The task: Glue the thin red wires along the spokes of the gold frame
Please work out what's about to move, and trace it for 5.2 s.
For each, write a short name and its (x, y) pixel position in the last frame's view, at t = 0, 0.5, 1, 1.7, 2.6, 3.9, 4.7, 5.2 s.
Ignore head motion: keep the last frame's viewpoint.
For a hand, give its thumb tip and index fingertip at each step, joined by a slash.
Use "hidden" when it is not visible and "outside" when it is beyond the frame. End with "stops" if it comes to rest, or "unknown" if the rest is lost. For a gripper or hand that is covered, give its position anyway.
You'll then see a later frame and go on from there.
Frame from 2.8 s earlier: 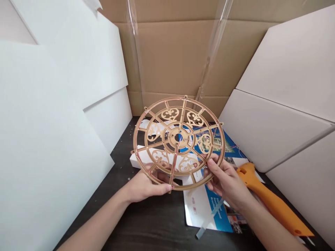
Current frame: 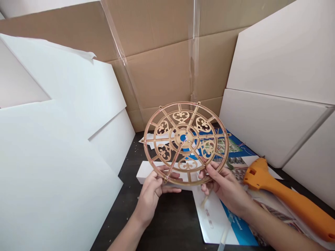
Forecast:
left hand: (164, 175)/(169, 168) (145, 165)/(151, 176) (152, 169)/(159, 176) (159, 173)/(162, 178) (158, 179)/(160, 181) (152, 167)/(157, 171) (154, 170)/(156, 174) (154, 169)/(155, 174)
right hand: (207, 166)/(202, 169) (212, 159)/(204, 163) (212, 159)/(207, 162) (216, 156)/(213, 161) (214, 155)/(209, 157) (219, 156)/(212, 156) (217, 157)/(219, 164) (218, 156)/(219, 163)

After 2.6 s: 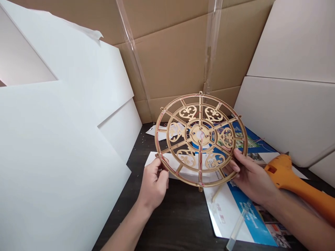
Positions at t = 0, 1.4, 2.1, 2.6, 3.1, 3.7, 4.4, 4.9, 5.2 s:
left hand: (168, 170)/(170, 172) (162, 158)/(166, 162) (164, 160)/(165, 165) (164, 160)/(164, 165) (165, 157)/(167, 161) (165, 162)/(168, 163) (166, 161)/(169, 163) (165, 160)/(168, 163) (164, 157)/(166, 162)
right hand: (233, 148)/(224, 150) (238, 149)/(227, 149) (236, 150)/(236, 158) (238, 150)/(236, 157) (238, 150)/(227, 150) (237, 149)/(231, 153) (237, 149)/(231, 154) (235, 150)/(226, 154) (233, 149)/(225, 155)

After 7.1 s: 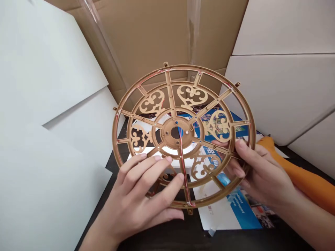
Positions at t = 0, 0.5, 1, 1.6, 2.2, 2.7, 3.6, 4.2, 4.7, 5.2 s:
round gold ornamental frame with red wires: (177, 132) (176, 137) (175, 138) stops
left hand: (181, 203)/(181, 178) (162, 178)/(181, 177) (165, 178)/(183, 177) (165, 177)/(182, 180) (163, 177)/(182, 179) (163, 180)/(182, 180) (164, 182)/(184, 180) stops
right hand: (234, 140)/(222, 158) (231, 142)/(235, 170) (232, 141)/(239, 174) (233, 141)/(226, 165) (231, 139)/(217, 153) (230, 139)/(214, 152) (232, 138)/(240, 173) (231, 138)/(218, 157) (232, 138)/(240, 176) (228, 137)/(236, 174)

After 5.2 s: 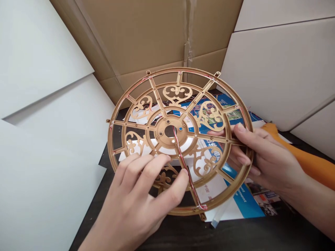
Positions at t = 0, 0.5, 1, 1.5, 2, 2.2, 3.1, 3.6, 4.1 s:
round gold ornamental frame with red wires: (171, 131) (171, 131) (171, 133) (171, 133) (170, 134) (170, 135) (169, 135) (169, 137) (170, 139)
left hand: (164, 179)/(186, 173) (165, 181)/(187, 173) (168, 185)/(182, 171) (176, 189)/(182, 169) (172, 189)/(186, 174) (173, 190)/(184, 173) (184, 194)/(179, 164) (182, 195)/(185, 170) (183, 196)/(186, 174)
right hand: (234, 124)/(243, 164) (237, 125)/(246, 166) (233, 124)/(244, 165) (230, 124)/(241, 163) (230, 125)/(243, 164) (228, 125)/(241, 164) (214, 127)/(233, 156) (213, 129)/(230, 155) (219, 129)/(221, 147)

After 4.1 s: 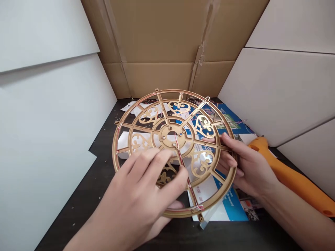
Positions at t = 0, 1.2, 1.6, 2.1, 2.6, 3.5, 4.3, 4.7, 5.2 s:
round gold ornamental frame with red wires: (173, 136) (173, 133) (174, 132) (174, 131) (175, 131) (174, 133) (176, 130) (176, 130) (179, 113)
left hand: (178, 189)/(184, 170) (177, 187)/(183, 168) (179, 189)/(179, 164) (176, 186)/(183, 168) (174, 185)/(181, 166) (176, 190)/(184, 170) (175, 184)/(181, 164) (167, 180)/(183, 166) (171, 180)/(174, 143)
right hand: (220, 134)/(218, 150) (229, 132)/(237, 167) (228, 131)/(236, 166) (228, 131)/(235, 167) (228, 131)/(235, 166) (226, 133)/(233, 163) (232, 133)/(231, 160) (232, 133)/(237, 166) (226, 134)/(210, 144)

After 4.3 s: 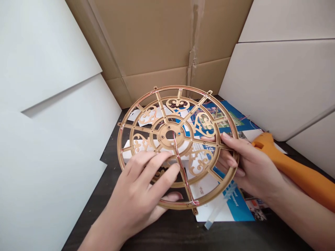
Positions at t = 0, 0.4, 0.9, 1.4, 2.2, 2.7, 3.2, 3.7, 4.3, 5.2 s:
round gold ornamental frame with red wires: (171, 135) (171, 136) (172, 120) (176, 114) (174, 118) (169, 122) (174, 131) (173, 133) (174, 137) (176, 140)
left hand: (175, 185)/(177, 167) (167, 183)/(180, 168) (171, 182)/(169, 148) (147, 176)/(151, 171) (159, 182)/(163, 144) (147, 160)/(156, 137) (148, 158)/(162, 138) (149, 159)/(166, 141) (148, 166)/(170, 145) (147, 161)/(171, 145)
right hand: (220, 135)/(225, 160) (221, 134)/(232, 165) (215, 136)/(205, 145) (217, 134)/(202, 138) (195, 168)/(181, 173) unknown

